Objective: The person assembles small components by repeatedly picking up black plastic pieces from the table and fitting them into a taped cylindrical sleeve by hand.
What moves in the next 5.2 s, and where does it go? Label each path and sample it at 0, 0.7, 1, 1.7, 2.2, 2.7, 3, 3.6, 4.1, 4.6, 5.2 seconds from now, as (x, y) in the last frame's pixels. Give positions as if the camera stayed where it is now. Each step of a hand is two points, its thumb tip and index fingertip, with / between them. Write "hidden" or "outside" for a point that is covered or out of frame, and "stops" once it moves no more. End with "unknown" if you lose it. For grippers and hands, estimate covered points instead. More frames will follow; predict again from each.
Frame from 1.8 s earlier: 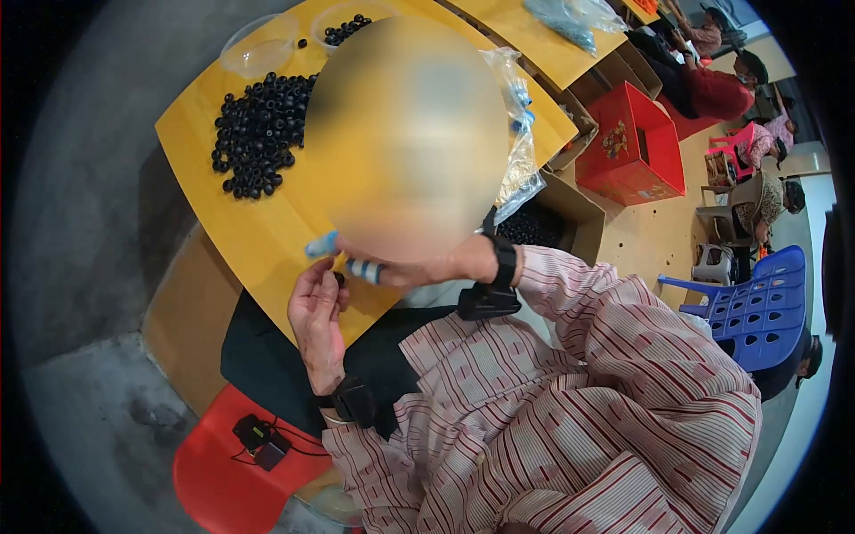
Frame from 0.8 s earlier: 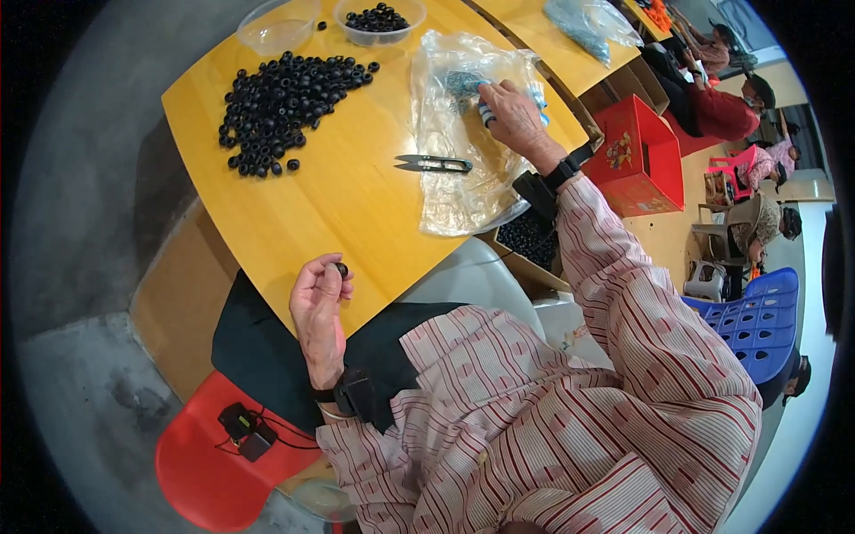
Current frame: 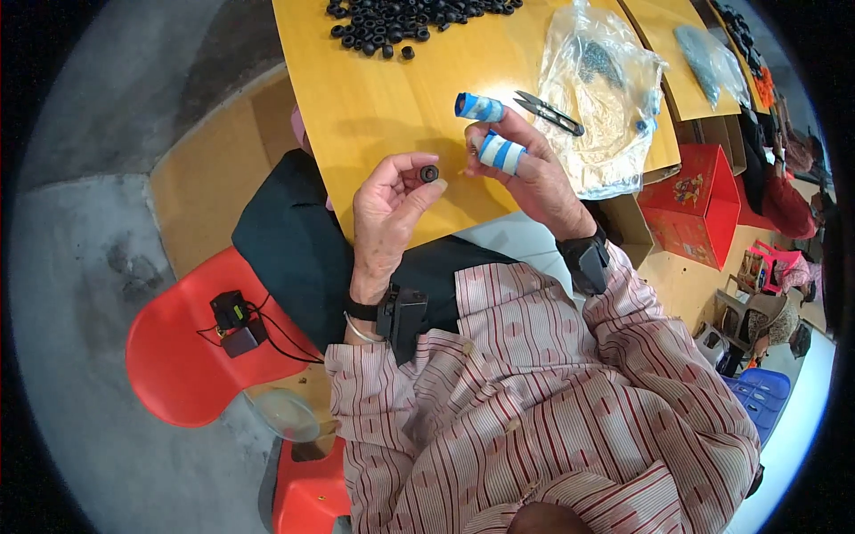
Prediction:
black plastic barrel: (429, 174) (438, 175) (439, 177) (434, 176) (437, 174) (430, 171) (429, 170) (427, 169) (423, 166) (415, 161) (411, 159)
small metal spring: hidden (452, 167) (445, 175) (437, 176) (440, 176) (431, 173) (430, 171) (430, 169) (426, 166) hidden hidden
right hand: (489, 146)/(468, 111) (470, 164)/(454, 125) (458, 178)/(442, 137) (485, 101)/(471, 82) (443, 61)/(431, 41) (492, 13)/outside (492, 26)/(473, 2) (472, 44)/(454, 26) (461, 135)/(447, 102) (439, 185)/(428, 141) (442, 196)/(434, 152)

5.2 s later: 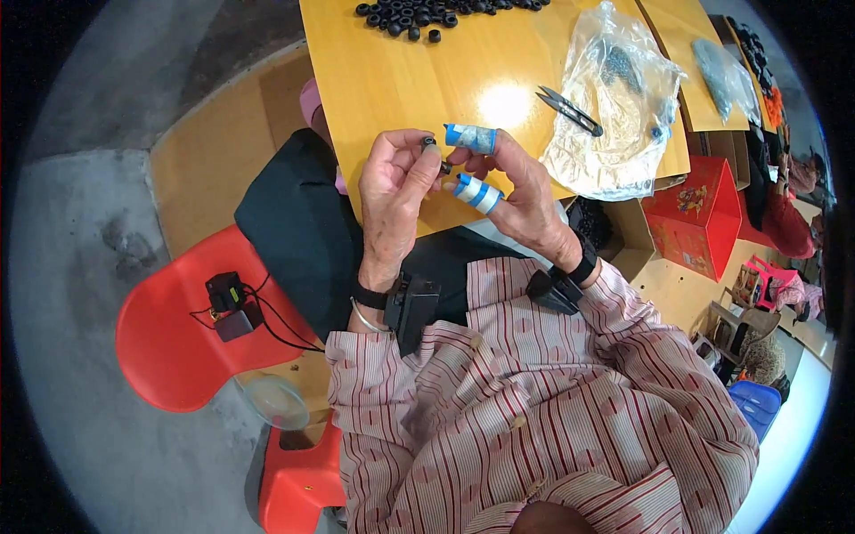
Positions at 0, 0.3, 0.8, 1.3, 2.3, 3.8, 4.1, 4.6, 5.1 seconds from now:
black plastic barrel: (429, 143) (434, 146) (448, 156) (455, 161) (460, 165) (456, 174) (459, 181) (465, 190) (463, 187)
black plastic plunger insert: (445, 168) (452, 168) (470, 157) (473, 157) (475, 165) (465, 189) (466, 199) stops
left hand: (434, 149)/(427, 137) (440, 154)/(432, 138) (456, 170)/(446, 147) (462, 176)/(454, 151) (465, 176)/(462, 155) (457, 178)/(443, 143) (460, 187)/(447, 143) (464, 194)/(458, 151) (462, 188)/(463, 157)
right hand: (458, 184)/(454, 137) (461, 178)/(458, 138) (487, 161)/(480, 113) (489, 162)/(476, 118) (486, 173)/(478, 128) (474, 198)/(482, 157) (476, 207)/(471, 166) (477, 218)/(476, 178) (478, 210)/(481, 176)

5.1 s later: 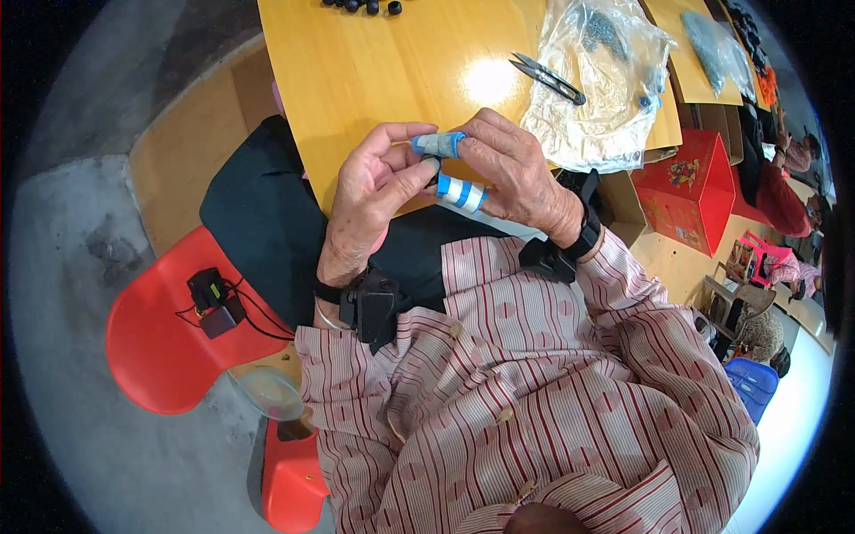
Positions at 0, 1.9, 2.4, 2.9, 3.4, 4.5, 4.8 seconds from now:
black plastic barrel: (432, 163) (425, 205) (465, 256) (484, 290) (476, 306) (450, 267) (454, 271)
black plastic plunger insert: (434, 180) (430, 222) (471, 271) (488, 306) (480, 319) hidden hidden
left hand: (429, 164)/(431, 131) (407, 210)/(400, 164) (456, 267)/(439, 213) (516, 367)/(463, 258) (462, 332)/(435, 272) (456, 277)/(438, 244) (461, 280)/(443, 249)
right hand: (450, 187)/(449, 150) (436, 240)/(432, 191) (468, 293)/(464, 238) (482, 316)/(487, 271) (483, 321)/(486, 283) (466, 291)/(463, 249) (466, 294)/(463, 257)

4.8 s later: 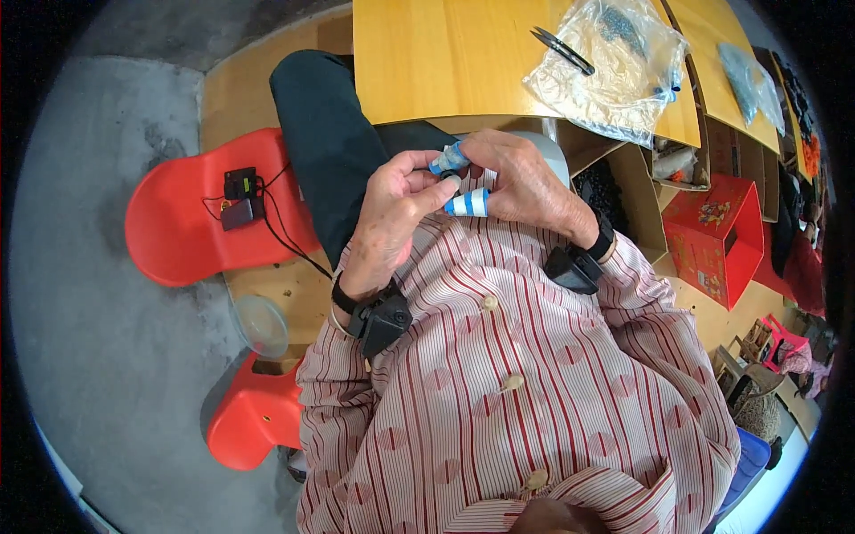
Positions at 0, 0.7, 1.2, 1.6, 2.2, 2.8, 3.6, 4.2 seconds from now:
black plastic barrel: (449, 176) (460, 197) (461, 199) (460, 198) (462, 194) (459, 197) (467, 198) (463, 206)
left hand: (452, 180)/(445, 159) (482, 244)/(459, 155) (485, 240)/(462, 166) (483, 242)/(460, 164) (482, 236)/(466, 161) (456, 202)/(449, 159) (465, 204)/(456, 169) (490, 249)/(471, 162)
right hand: (457, 202)/(461, 165) (463, 227)/(471, 181) (463, 234)/(466, 189) (458, 240)/(469, 189) (461, 230)/(471, 186) (464, 225)/(468, 185) (470, 220)/(469, 187) (464, 231)/(480, 194)

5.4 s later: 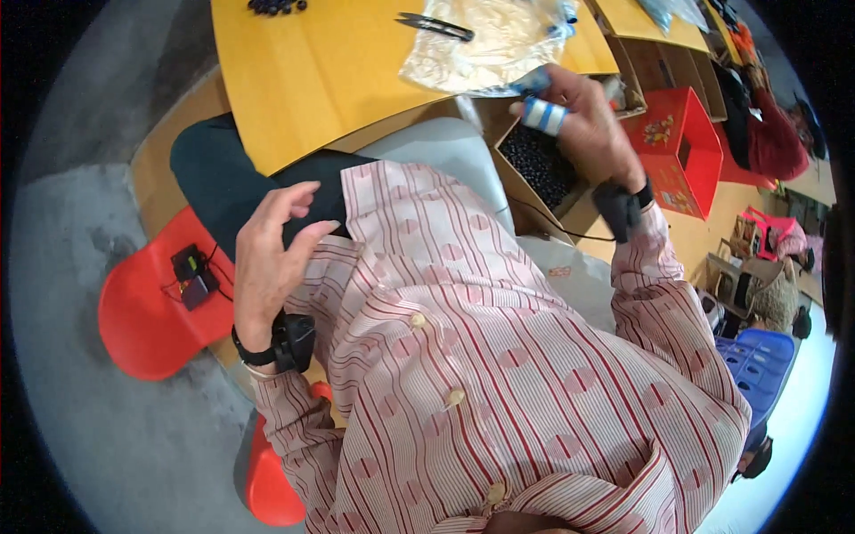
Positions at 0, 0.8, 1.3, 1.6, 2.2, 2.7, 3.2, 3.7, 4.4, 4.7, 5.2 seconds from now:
black plastic barrel: (302, 5) (302, 5) (302, 5) outside (319, 48) (326, 107) (331, 108) (328, 107) (326, 110) (328, 110) (318, 97)
left hand: (328, 227)/(314, 185) (303, 173)/(296, 149) (309, 104)/(317, 99) (295, 84)/(310, 84) (283, 73)/(293, 72) (316, 86)/(325, 87) (317, 91)/(324, 89) (316, 91)/(323, 92) (316, 94)/(323, 93) (317, 93)/(324, 92) (293, 86)/(313, 81)
right hand: (521, 115)/(526, 102) (606, 73)/(598, 48) outside outside (341, 80)/(304, 53) (502, 17)/outside (535, 17)/(539, 6) (556, 17)/(562, 15) (578, 54)/(576, 40) (575, 45)/(563, 24) (570, 45)/(561, 28)

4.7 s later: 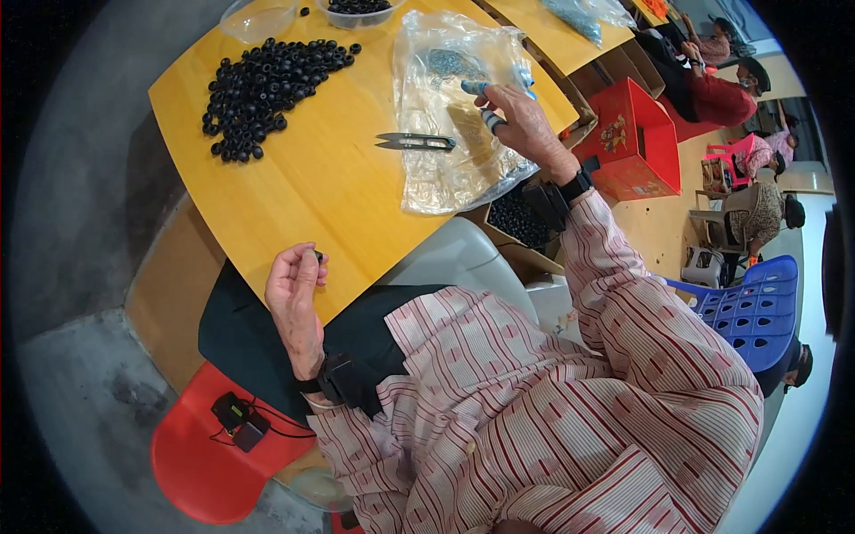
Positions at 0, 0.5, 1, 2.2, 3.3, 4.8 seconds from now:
black plastic barrel: (318, 256) (305, 256) (301, 262) (308, 264) (312, 255) (281, 250)
small metal spring: hidden hidden hidden hidden (314, 255) (280, 248)
left hand: (308, 254)/(311, 246) (290, 258)/(302, 245) (284, 265)/(300, 249) (297, 269)/(306, 246) (310, 261)/(309, 246) (282, 258)/(276, 243)
right hand: (500, 117)/(485, 102) (495, 113)/(483, 99) (470, 108)/(456, 89) (331, 257)/(305, 240) (308, 128)/(287, 118) (296, 245)/(267, 211)

